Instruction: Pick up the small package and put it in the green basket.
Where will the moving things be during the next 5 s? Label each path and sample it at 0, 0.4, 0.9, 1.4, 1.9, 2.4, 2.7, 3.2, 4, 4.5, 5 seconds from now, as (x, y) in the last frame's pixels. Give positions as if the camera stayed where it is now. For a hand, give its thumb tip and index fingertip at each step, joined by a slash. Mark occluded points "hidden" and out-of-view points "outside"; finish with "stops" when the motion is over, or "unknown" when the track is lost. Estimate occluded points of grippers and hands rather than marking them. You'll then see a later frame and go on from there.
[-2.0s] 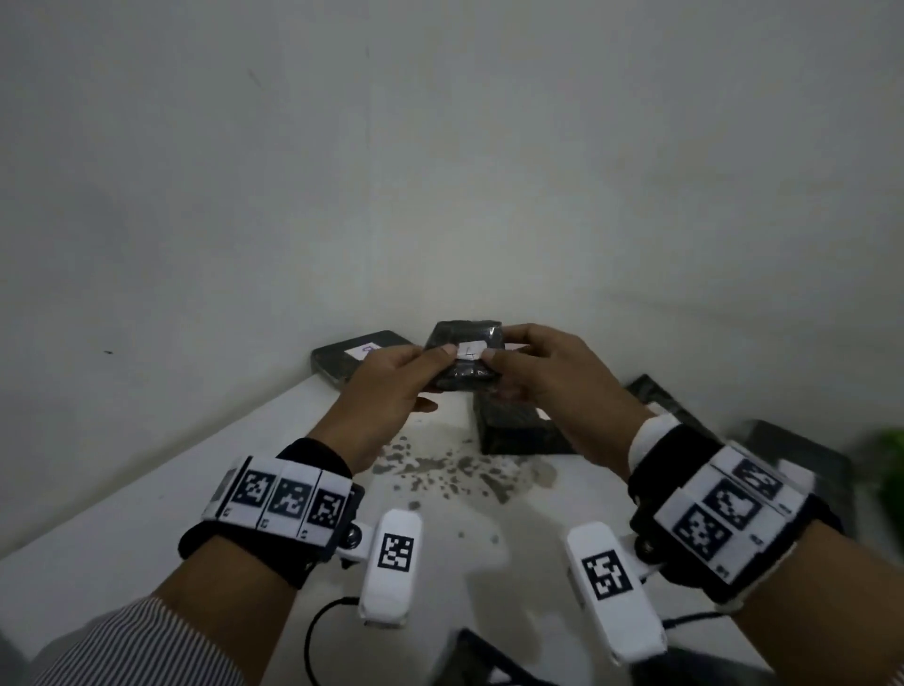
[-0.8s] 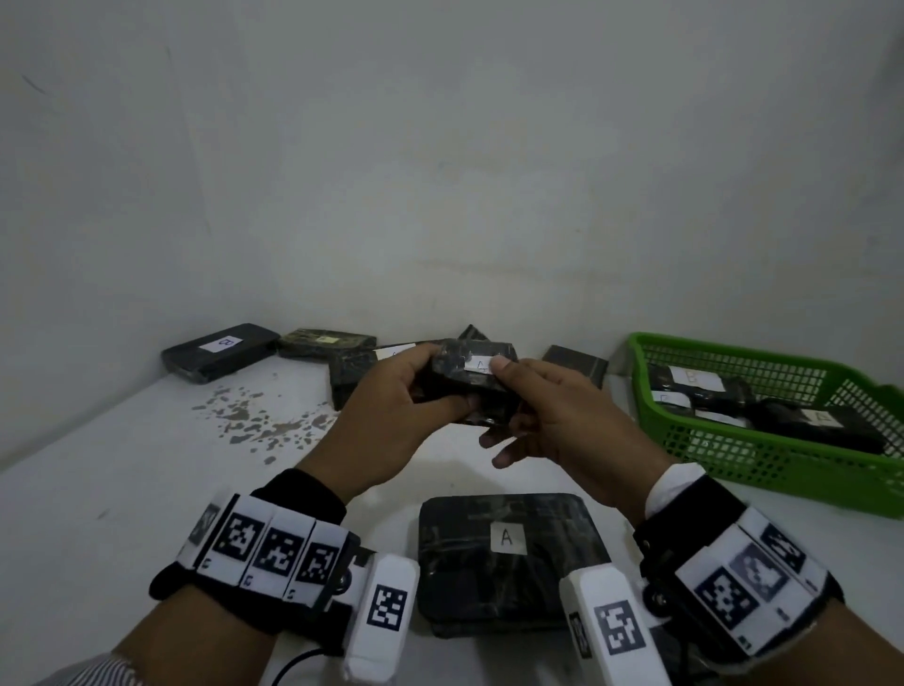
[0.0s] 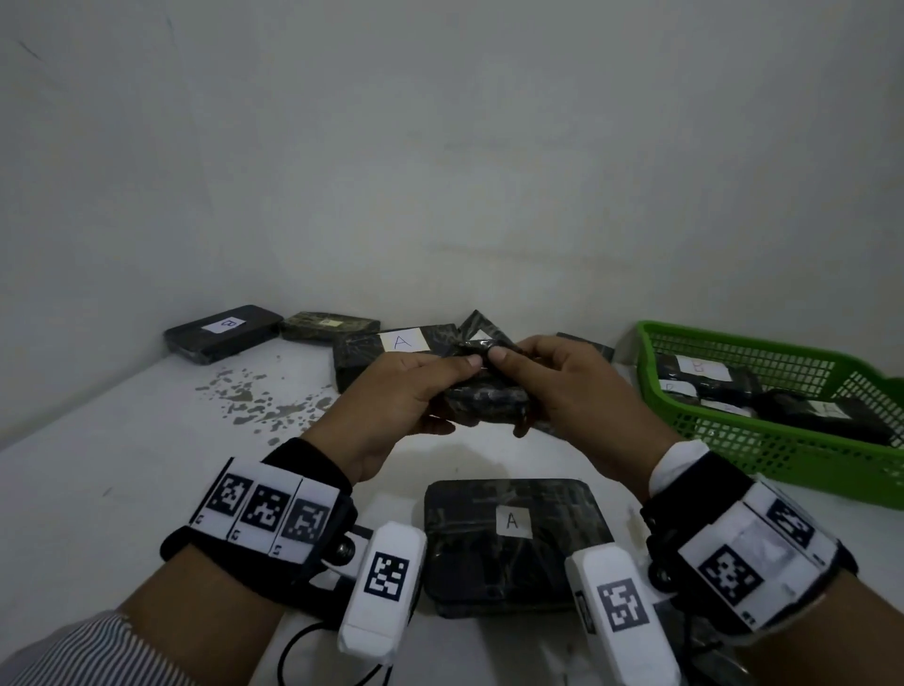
small black wrapped package: (486, 385) (500, 366) (503, 370) (513, 366) (487, 381) (494, 378) (513, 374) (502, 372) (520, 388) (535, 365) (650, 362)
left hand: (476, 355)/(487, 381) (493, 373)/(486, 349) (478, 345)/(489, 366) (494, 359)/(489, 356) (490, 353)/(490, 362) (487, 360)/(489, 356) (483, 364)/(485, 364) (486, 363)/(500, 359) (527, 401)/(505, 325) (509, 364)/(513, 355) (631, 365)/(628, 339)
right hand: (496, 350)/(493, 373) (527, 326)/(503, 377) (524, 335)/(511, 390) (516, 359)/(504, 369) (510, 379)/(499, 387) (517, 365)/(513, 403) (529, 375)/(556, 382) (517, 382)/(523, 373) (541, 370)/(564, 390) (572, 361)/(561, 338) (670, 390)/(678, 352)

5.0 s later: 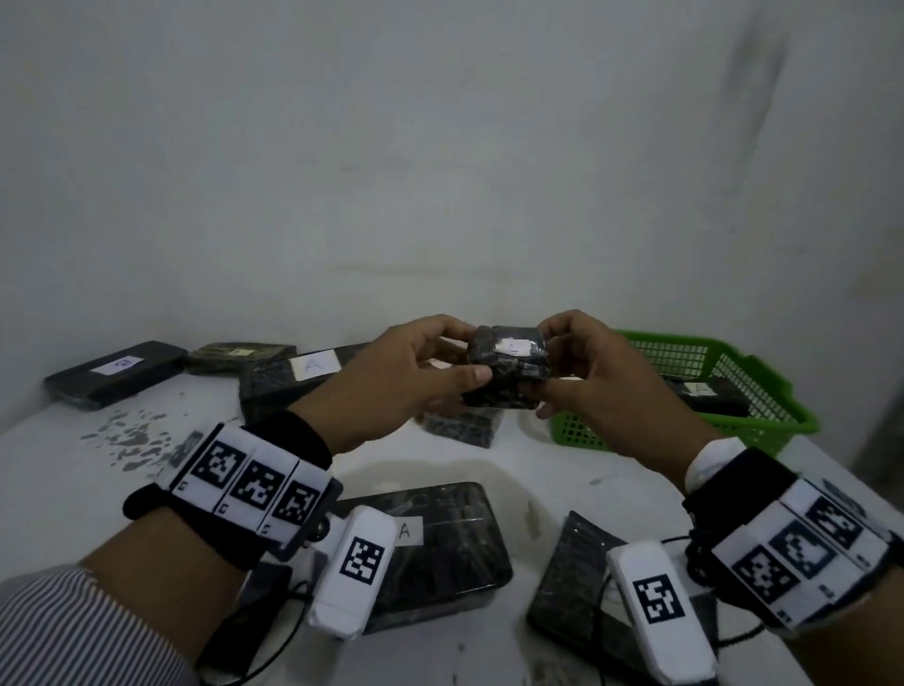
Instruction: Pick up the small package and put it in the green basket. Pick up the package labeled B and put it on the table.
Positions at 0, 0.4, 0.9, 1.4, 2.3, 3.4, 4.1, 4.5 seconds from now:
small black wrapped package: (508, 364) (654, 329) (693, 317) (677, 340) hidden hidden hidden (641, 320)
flat dark package with blue B label: (116, 372) (116, 372) (116, 372) (116, 372) (116, 372) (119, 364) (202, 295) (348, 279)
left hand: (484, 369)/(486, 345) (616, 356)/(608, 331) (604, 338)/(591, 338) (589, 352)/(582, 348) (252, 357)/(257, 359) (88, 392)/(90, 396) (153, 277)/(143, 265) (316, 272)/(286, 276)
right hand: (532, 388)/(536, 353) (640, 333)/(643, 338) (686, 334)/(689, 336) (678, 360)/(685, 364) (302, 330)/(306, 342) (110, 364)/(135, 381) (249, 256)/(232, 257) (364, 239)/(394, 221)

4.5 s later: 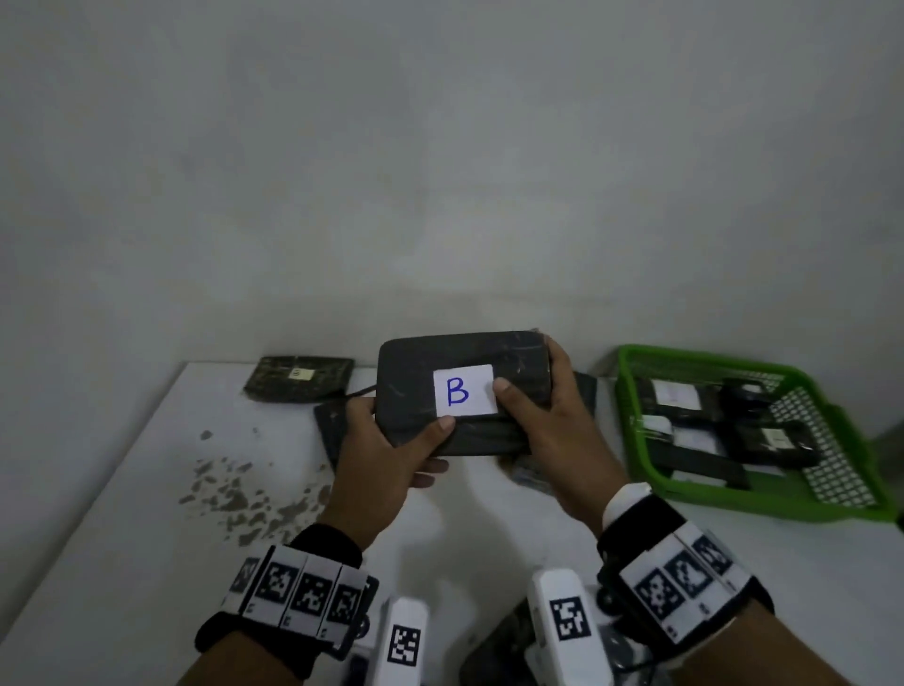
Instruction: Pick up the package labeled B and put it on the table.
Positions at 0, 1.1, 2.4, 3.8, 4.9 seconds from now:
flat dark package with blue B label: (463, 392) (526, 470) (512, 467) (510, 436) (501, 444)
left hand: (447, 420)/(401, 404) (485, 451)/(449, 422) (466, 441)/(453, 422) (444, 401)/(454, 415) (481, 420)/(438, 403)
right hand: (500, 380)/(522, 335) (519, 456)/(567, 405) (558, 396)/(547, 419) (544, 403)/(539, 416) (510, 420)/(548, 399)

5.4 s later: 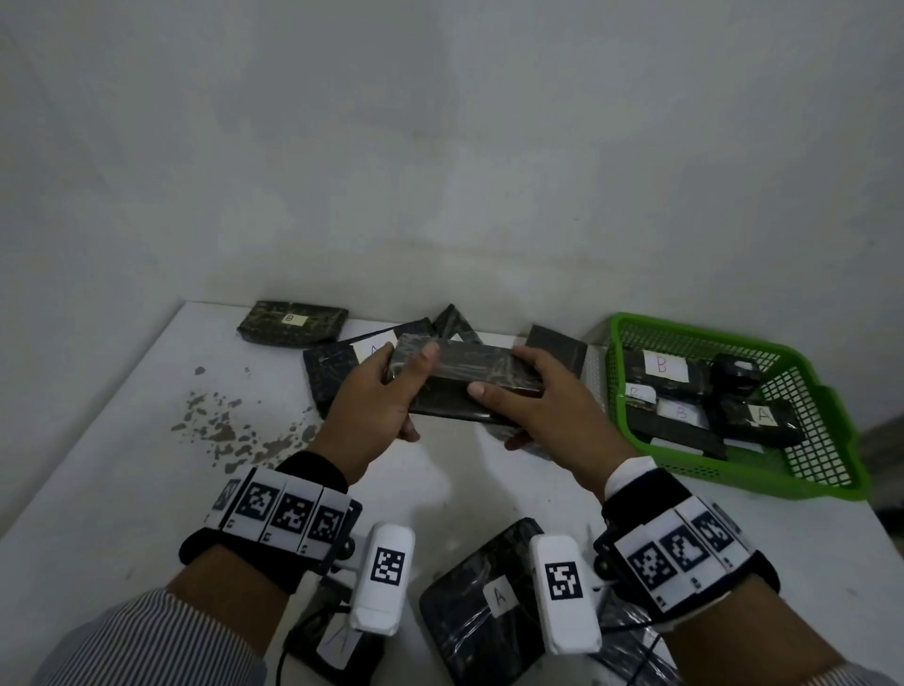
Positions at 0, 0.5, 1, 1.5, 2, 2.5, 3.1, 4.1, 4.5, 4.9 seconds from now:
flat dark package with blue B label: (466, 379) (469, 381) (470, 363) (477, 390) (468, 378) (474, 406) (471, 371) (452, 402) (419, 424) (305, 495)
left hand: (432, 340)/(434, 350) (439, 362)/(436, 375) (397, 349)/(423, 360) (452, 355)/(466, 377) (446, 353)/(473, 363) (411, 329)/(438, 346) (420, 309)/(438, 344) (415, 356)/(439, 385) (346, 407)/(373, 384) (226, 488)/(237, 474)
right hand: (474, 381)/(504, 348) (485, 369)/(517, 346) (531, 334)/(508, 340) (495, 346)/(497, 333) (494, 353)/(494, 350) (499, 346)/(503, 367) (482, 357)/(495, 358) (450, 442)/(444, 379) (470, 401)/(478, 376) (360, 470)/(364, 459)

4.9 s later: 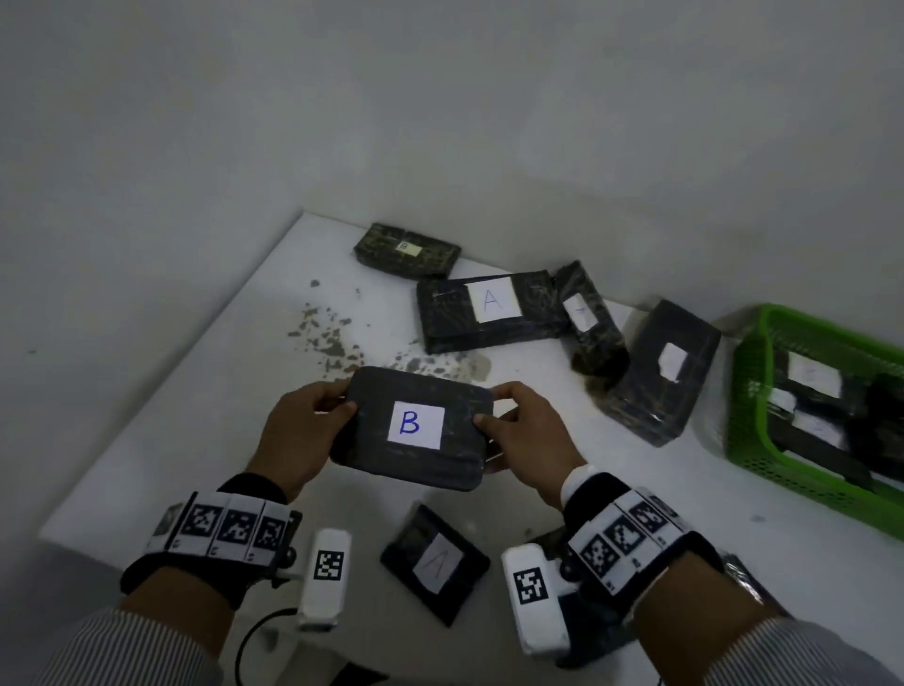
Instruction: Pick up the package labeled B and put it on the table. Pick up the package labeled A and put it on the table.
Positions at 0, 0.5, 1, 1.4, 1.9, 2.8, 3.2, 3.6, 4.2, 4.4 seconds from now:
flat dark package with blue B label: (414, 426) (329, 489) (346, 504) stops
long black package with blue A label: (492, 307) (492, 307) (492, 307) (492, 307) (488, 304) (485, 319) (492, 290) (573, 215) (675, 211) (661, 221)
left hand: (349, 403)/(359, 392) (268, 459)/(267, 455) (313, 406)/(288, 418) (417, 326)/(403, 331) (450, 315)/(423, 316) (417, 328)/(416, 308) (411, 285)/(404, 266) (486, 201)/(468, 201) (615, 229)/(558, 205) (621, 234)/(590, 210)
right hand: (479, 415)/(483, 404) (389, 470)/(398, 484) (421, 439)/(431, 452) (509, 346)/(528, 339) (527, 310)/(561, 311) (509, 316)/(565, 318) (536, 279)/(573, 301) (647, 212)/(683, 231) (675, 240)/(834, 228) (664, 250)/(866, 210)

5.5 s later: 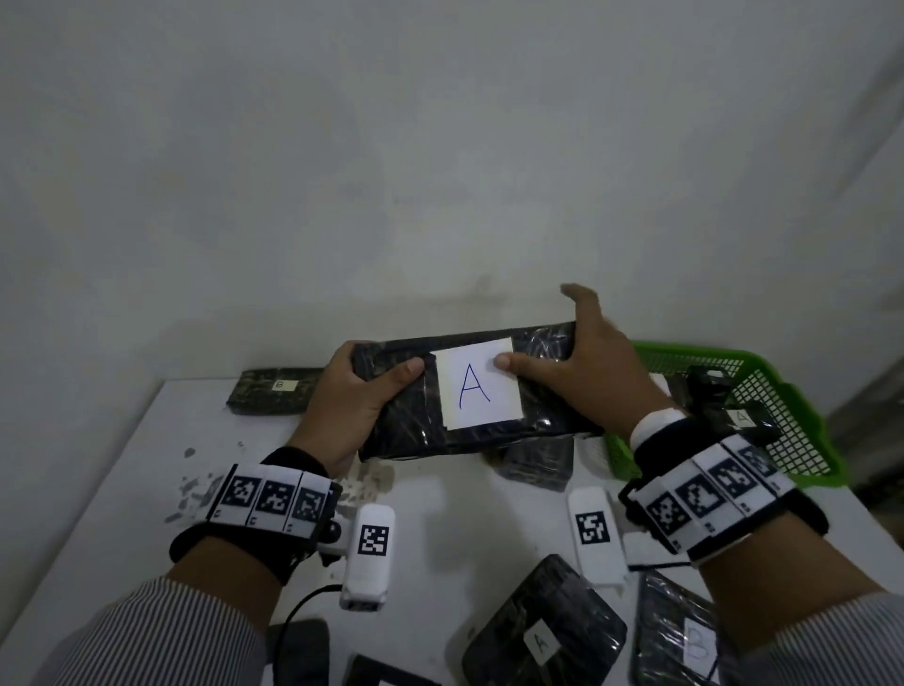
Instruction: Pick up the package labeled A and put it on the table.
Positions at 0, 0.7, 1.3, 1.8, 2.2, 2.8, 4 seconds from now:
long black package with blue A label: (475, 388) (467, 401) (458, 343) (460, 339) (469, 331) (467, 341) (454, 354)
left hand: (418, 362)/(393, 354) (451, 376)/(381, 333) (424, 332)/(365, 315) (430, 333)/(371, 310) (423, 325)/(383, 306) (423, 310)/(380, 302) (445, 349)/(367, 298)
right hand: (497, 355)/(555, 292) (474, 402)/(518, 350) (490, 358)/(535, 307) (482, 334)/(536, 319) (500, 316)/(549, 309) (507, 311)/(554, 279) (464, 359)/(512, 300)

